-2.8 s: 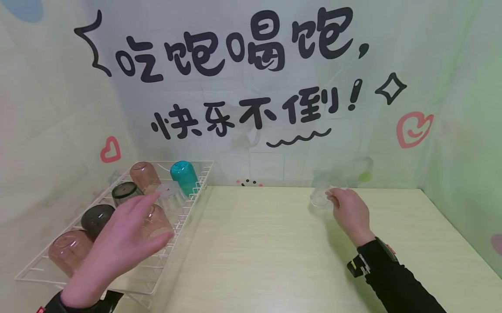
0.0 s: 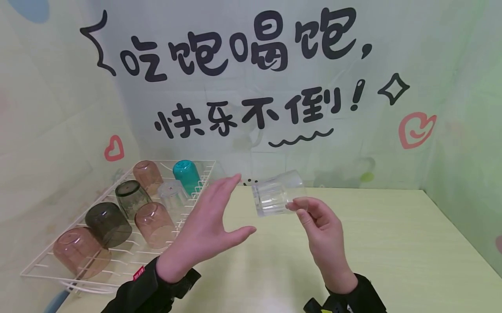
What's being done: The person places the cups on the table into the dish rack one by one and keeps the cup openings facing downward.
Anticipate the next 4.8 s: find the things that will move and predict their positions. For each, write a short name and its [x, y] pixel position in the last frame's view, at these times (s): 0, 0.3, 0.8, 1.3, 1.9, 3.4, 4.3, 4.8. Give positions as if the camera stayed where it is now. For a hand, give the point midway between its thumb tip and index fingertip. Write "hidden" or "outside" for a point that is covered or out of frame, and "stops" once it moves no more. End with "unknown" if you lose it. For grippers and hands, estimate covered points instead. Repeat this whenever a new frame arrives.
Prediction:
clear glass cup: [278, 194] [272, 196] [270, 197] [269, 198] [261, 199] [201, 204] [162, 213] [154, 225]
left hand: [245, 201] [252, 201] [256, 200] [255, 199] [249, 200] [193, 203] [157, 211] [149, 220]
right hand: [291, 205] [286, 208] [285, 208] [284, 208] [290, 204] [318, 206] [326, 215] [331, 219]

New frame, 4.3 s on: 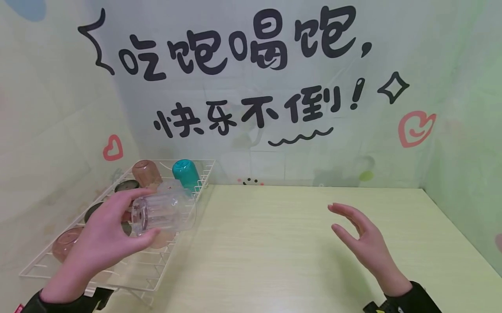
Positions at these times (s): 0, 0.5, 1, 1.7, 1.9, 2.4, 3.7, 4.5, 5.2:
clear glass cup: [162, 213] [154, 225] [137, 239] [121, 251] [122, 252] [126, 255] [135, 258] stops
left hand: [157, 211] [149, 220] [138, 233] [123, 243] [122, 243] [124, 243] [136, 242] stops
right hand: [326, 214] [331, 218] [336, 222] [338, 224] unknown

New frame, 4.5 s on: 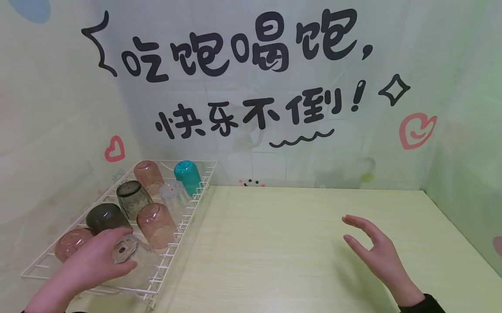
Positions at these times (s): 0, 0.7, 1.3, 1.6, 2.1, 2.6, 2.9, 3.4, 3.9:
left hand: [138, 245] [138, 243] [136, 247] [139, 247] [150, 245] [149, 244] [149, 244] [148, 235] [156, 223]

